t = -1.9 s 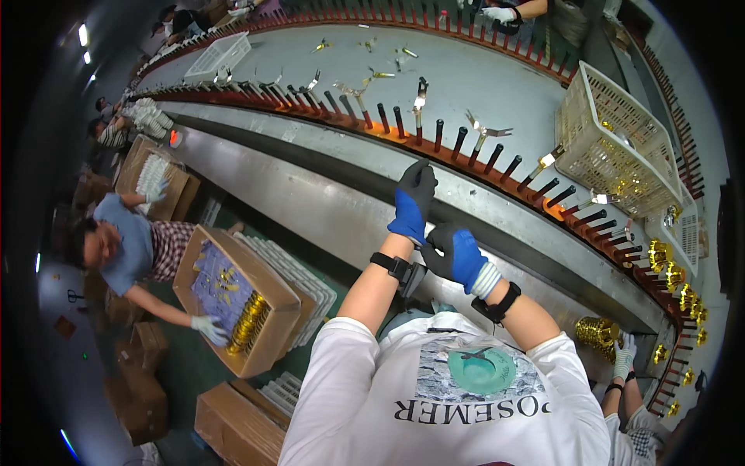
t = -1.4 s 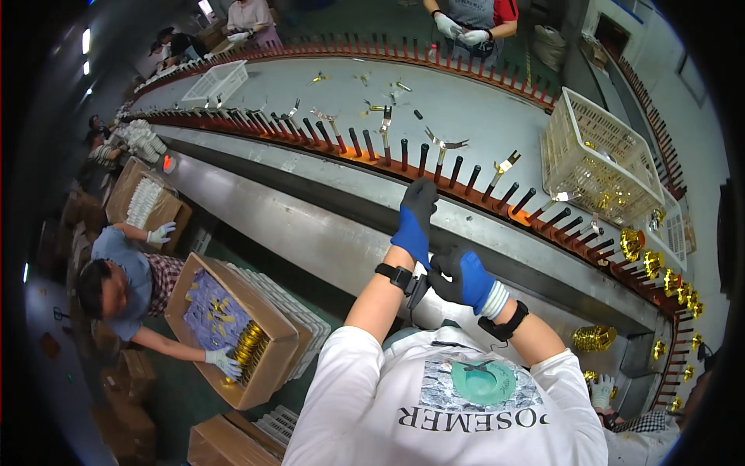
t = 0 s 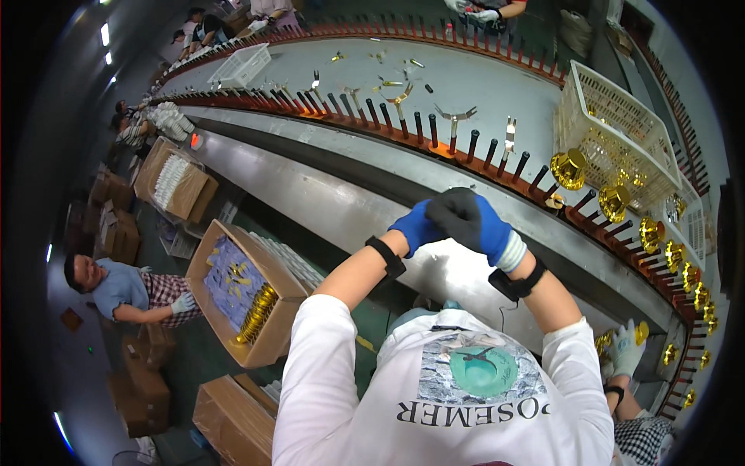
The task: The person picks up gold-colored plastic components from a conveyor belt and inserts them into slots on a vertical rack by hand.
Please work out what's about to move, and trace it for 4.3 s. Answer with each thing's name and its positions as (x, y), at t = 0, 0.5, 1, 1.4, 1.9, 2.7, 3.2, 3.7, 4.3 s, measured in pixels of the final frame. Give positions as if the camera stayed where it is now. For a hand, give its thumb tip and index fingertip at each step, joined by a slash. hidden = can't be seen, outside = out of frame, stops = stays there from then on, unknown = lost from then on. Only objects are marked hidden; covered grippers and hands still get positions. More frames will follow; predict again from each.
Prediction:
gold plastic cup: (568, 169) (568, 169) (568, 151) (547, 272) (587, 264) hidden hidden hidden hidden
gold plastic cup: (613, 203) (613, 203) (603, 182) (570, 290) (610, 278) hidden hidden hidden hidden
gold plastic cup: (651, 233) (651, 233) (651, 233) (651, 233) (651, 233) (567, 284) (607, 288) hidden hidden
gold plastic cup: (674, 255) (674, 255) (674, 255) (674, 255) (674, 255) (578, 297) (624, 300) hidden hidden
gold plastic cup: (690, 276) (690, 276) (690, 276) (690, 276) (690, 276) (690, 276) (668, 229) (586, 299) (618, 301)
gold plastic cup: hidden (708, 269) (708, 269) (708, 269) (708, 269) (708, 269) (680, 242) (606, 308) (633, 310)
gold plastic cup: hidden hidden hidden (680, 246) (680, 246) (680, 246) (680, 246) (680, 246) (658, 249)
gold plastic cup: hidden hidden hidden hidden hidden (690, 261) (690, 261) (690, 261) (670, 262)
left hand: (457, 223)/(459, 211) (524, 185)/(519, 160) (545, 160)/(544, 136) (531, 283)/(536, 266) (587, 193)/(593, 161) (551, 297)/(556, 279) (612, 194)/(611, 168) (570, 304)/(573, 281) (639, 246)/(645, 227)
right hand: (432, 210)/(435, 217) (504, 231)/(512, 220) (581, 184)/(585, 169) (562, 288)/(568, 277) (616, 219)/(632, 199) (568, 305)/(575, 291) (631, 212)/(635, 193) (588, 310)/(595, 294) (657, 250)/(663, 239)

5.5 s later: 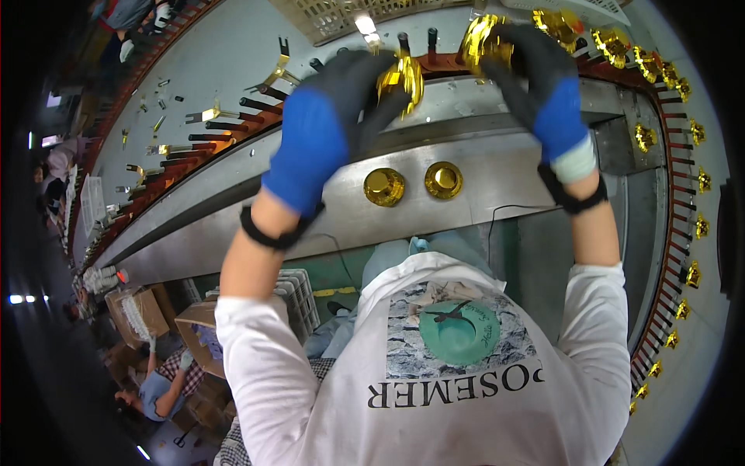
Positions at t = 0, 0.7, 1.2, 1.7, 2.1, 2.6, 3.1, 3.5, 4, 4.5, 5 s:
gold plastic cup: (402, 84) (421, 177) (421, 177) hidden hidden hidden hidden hidden hidden hidden hidden
gold plastic cup: (485, 44) (472, 170) (472, 170) hidden hidden hidden hidden hidden hidden hidden hidden
gold plastic cup: (559, 29) (559, 29) (468, 132) (445, 169) (445, 169) hidden hidden hidden hidden hidden hidden
gold plastic cup: (612, 45) (612, 45) (537, 86) (487, 166) (487, 166) hidden hidden hidden hidden hidden hidden
gold plastic cup: hidden (614, 52) (614, 52) (614, 52) (521, 106) (439, 160) (511, 139) (511, 139) hidden hidden hidden
gold plastic cup: hidden hidden (642, 64) (642, 64) (599, 48) (509, 149) (558, 137) (558, 137) hidden hidden hidden
gold plastic cup: hidden hidden hidden (664, 77) (664, 77) (664, 77) (664, 77) (600, 46) (476, 139) (499, 131) (499, 131)
gold plastic cup: hidden hidden hidden hidden hidden (654, 67) (654, 67) (617, 52) (511, 133) (526, 130) (526, 130)
gold plastic cup: hidden hidden hidden hidden hidden hidden (663, 72) (663, 72) (663, 72) (663, 72) (647, 73)
left hand: (405, 94)/(397, 62) (516, 55)/(512, 18) (455, 132)/(452, 108) (466, 167)/(455, 123) (578, 42)/(571, 27) (438, 158)/(434, 132) (576, 89)/(587, 53) (577, 48)/(573, 27) (470, 142)/(460, 121) (601, 78)/(606, 51) (606, 60)/(604, 45)
right hand: (485, 61)/(493, 31) (566, 29)/(584, 10) (521, 99)/(527, 69) (501, 144)/(509, 110) (584, 28)/(592, 18) (486, 154)/(484, 130) (603, 45)/(622, 33) (597, 39)/(603, 27) (507, 141)/(506, 116) (621, 49)/(635, 39) (626, 69)/(624, 53)

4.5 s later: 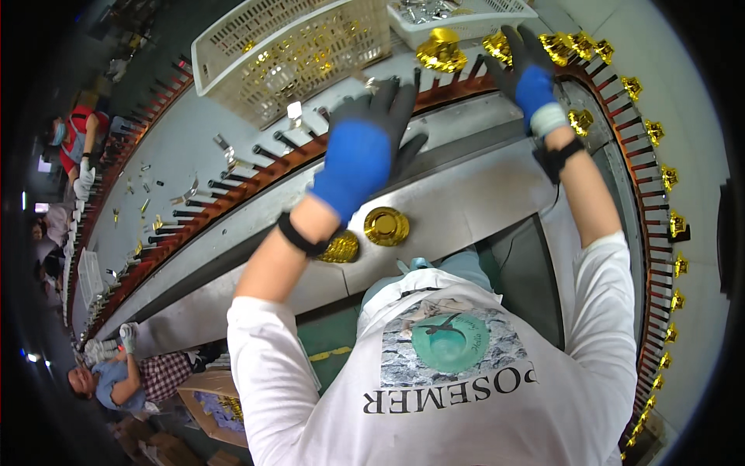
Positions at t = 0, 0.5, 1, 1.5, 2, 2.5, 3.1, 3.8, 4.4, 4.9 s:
gold plastic cup: (441, 50) (461, 77) (465, 186) (504, 169) hidden hidden hidden hidden hidden hidden
gold plastic cup: (501, 48) (535, 57) (509, 168) (539, 157) hidden hidden hidden hidden hidden hidden
gold plastic cup: (554, 48) (554, 48) (554, 48) (491, 64) (475, 186) (521, 156) hidden hidden hidden hidden
gold plastic cup: (581, 45) (581, 45) (581, 45) (528, 54) (521, 163) (551, 149) hidden hidden hidden hidden
gold plastic cup: hidden (613, 50) (613, 50) (613, 50) (613, 50) (613, 50) (488, 179) (512, 169) hidden hidden
gold plastic cup: hidden (596, 46) (596, 46) (596, 46) (596, 46) (571, 47) (525, 163) (544, 160) hidden hidden
gold plastic cup: hidden hidden hidden (605, 47) (605, 47) (605, 47) (605, 47) (528, 55) (483, 187) (494, 178)
gold plastic cup: hidden hidden hidden hidden hidden (607, 46) (607, 46) (553, 46) (519, 171) (533, 167)
gold plastic cup: hidden hidden hidden hidden hidden hidden hidden (607, 49) (607, 49) (563, 40)
left hand: (418, 128)/(407, 82) (445, 89)/(434, 69) (465, 185)/(448, 179) (472, 60)/(456, 44) (477, 193)/(466, 179) (519, 60)/(509, 32) (472, 192)/(463, 175) (525, 50)/(509, 31) (478, 193)/(465, 175) (542, 53)/(529, 34)
right hand: (484, 54)/(499, 25) (492, 83)/(485, 58) (495, 181)/(490, 160) (502, 50)/(496, 35) (509, 177)/(504, 162) (541, 52)/(543, 37) (510, 172)/(503, 158) (539, 44)/(540, 27) (510, 179)/(507, 161) (557, 35)/(563, 20)

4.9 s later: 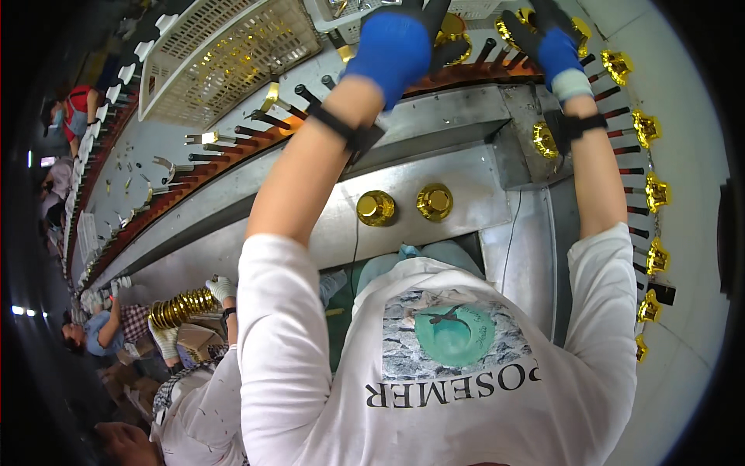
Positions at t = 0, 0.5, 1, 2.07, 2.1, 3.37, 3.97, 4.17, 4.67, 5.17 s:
gold plastic cup: (448, 38) (395, 151) (397, 201) hidden hidden hidden hidden hidden hidden hidden
gold plastic cup: (518, 28) (451, 124) (450, 189) hidden hidden hidden hidden hidden hidden hidden
gold plastic cup: (576, 35) (576, 35) (576, 35) (403, 188) (404, 187) (390, 212) (502, 232) (537, 211) (535, 225) (535, 225)
gold plastic cup: hidden (565, 39) (565, 39) (455, 168) (452, 167) (531, 146) (531, 146) (531, 146) (531, 146) (560, 199)
left hand: (459, 48)/(442, 20) (399, 160)/(392, 132) (429, 168)/(419, 122) (396, 197)/(392, 177) (399, 196)/(395, 177) (364, 329)/(358, 326) (436, 346)/(436, 343) (470, 330)/(470, 329) (552, 212)/(559, 210) (545, 211)/(554, 208)
right hand: (509, 20)/outside (458, 135)/(458, 103) (497, 130)/(509, 102) (456, 188)/(451, 166) (453, 188)/(447, 167) (434, 282)/(437, 262) (511, 221)/(495, 213) (543, 196)/(532, 185) (544, 198)/(532, 179) (562, 195)/(551, 178)

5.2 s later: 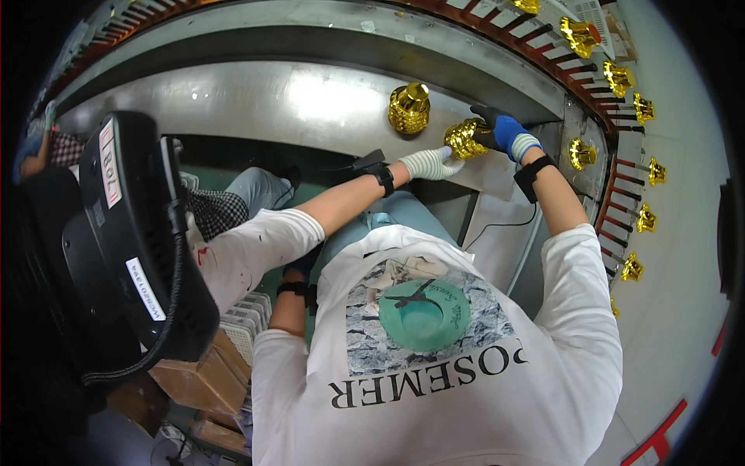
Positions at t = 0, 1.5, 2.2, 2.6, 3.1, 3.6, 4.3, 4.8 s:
gold plastic cup: (473, 137) (669, 208) hidden hidden hidden hidden hidden hidden
gold plastic cup: hidden (644, 52) (582, 173) (598, 180) (598, 180) hidden hidden hidden
gold plastic cup: hidden (665, 201) (608, 194) (632, 206) (632, 206) hidden hidden hidden
gold plastic cup: hidden (674, 128) (674, 128) (674, 128) (666, 171) (620, 189) (435, 138) (435, 138)
gold plastic cup: hidden (688, 167) (688, 167) (688, 167) (679, 189) (496, 171) (496, 171) hidden
gold plastic cup: hidden hidden (703, 191) (703, 191) (703, 191) (703, 191) (642, 178) (516, 164)
right hand: (478, 133)/(475, 108) (681, 209)/(685, 189) (623, 192)/(628, 177) (685, 192)/(695, 187) (687, 199)/(693, 189) (665, 204)/(674, 189) (654, 182)/(662, 163) unknown

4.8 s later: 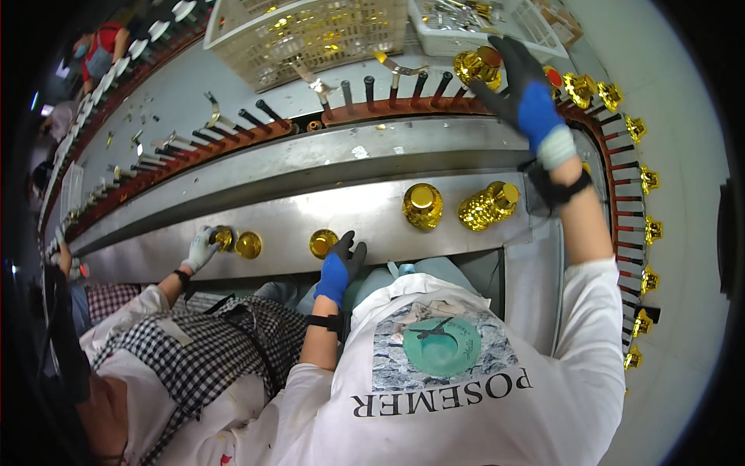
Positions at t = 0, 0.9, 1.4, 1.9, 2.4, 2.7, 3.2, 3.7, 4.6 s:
gold plastic cup: (222, 239) (222, 239) (222, 239) (200, 216) (237, 203) (246, 201) (246, 201) hidden hidden
gold plastic cup: (478, 68) (303, 220) (242, 217) (254, 208) (271, 200) (290, 201) (290, 201) hidden hidden
gold plastic cup: (248, 245) (248, 245) (178, 209) hidden hidden hidden hidden hidden hidden
gold plastic cup: hidden (466, 67) (466, 67) (466, 67) (466, 67) (466, 67) (166, 111) (229, 180) (177, 174)
gold plastic cup: hidden (523, 72) (523, 72) (523, 72) (523, 72) (523, 72) (149, 109) (232, 166) (196, 171)
gold plastic cup: hidden hidden hidden hidden (252, 67) (252, 67) (252, 67) (252, 67) (190, 104)
gold plastic cup: hidden hidden hidden hidden hidden (285, 51) (285, 51) (285, 51) (213, 88)
left hand: (361, 241)/(349, 230) (227, 248)/(214, 246) (178, 211)/(176, 201) (158, 204)/(157, 197) (177, 189)/(177, 174) (160, 133)/(159, 113) (172, 118)/(170, 106) (229, 180)/(227, 168) (190, 97)/(192, 85)
right hand: (477, 77)/(492, 37) (247, 225)/(234, 197) (196, 213)/(195, 199) (194, 200)/(196, 184) (194, 184)/(199, 165) (186, 97)/(187, 78) (192, 104)/(194, 87) (253, 180)/(256, 169) (213, 82)/(220, 66)

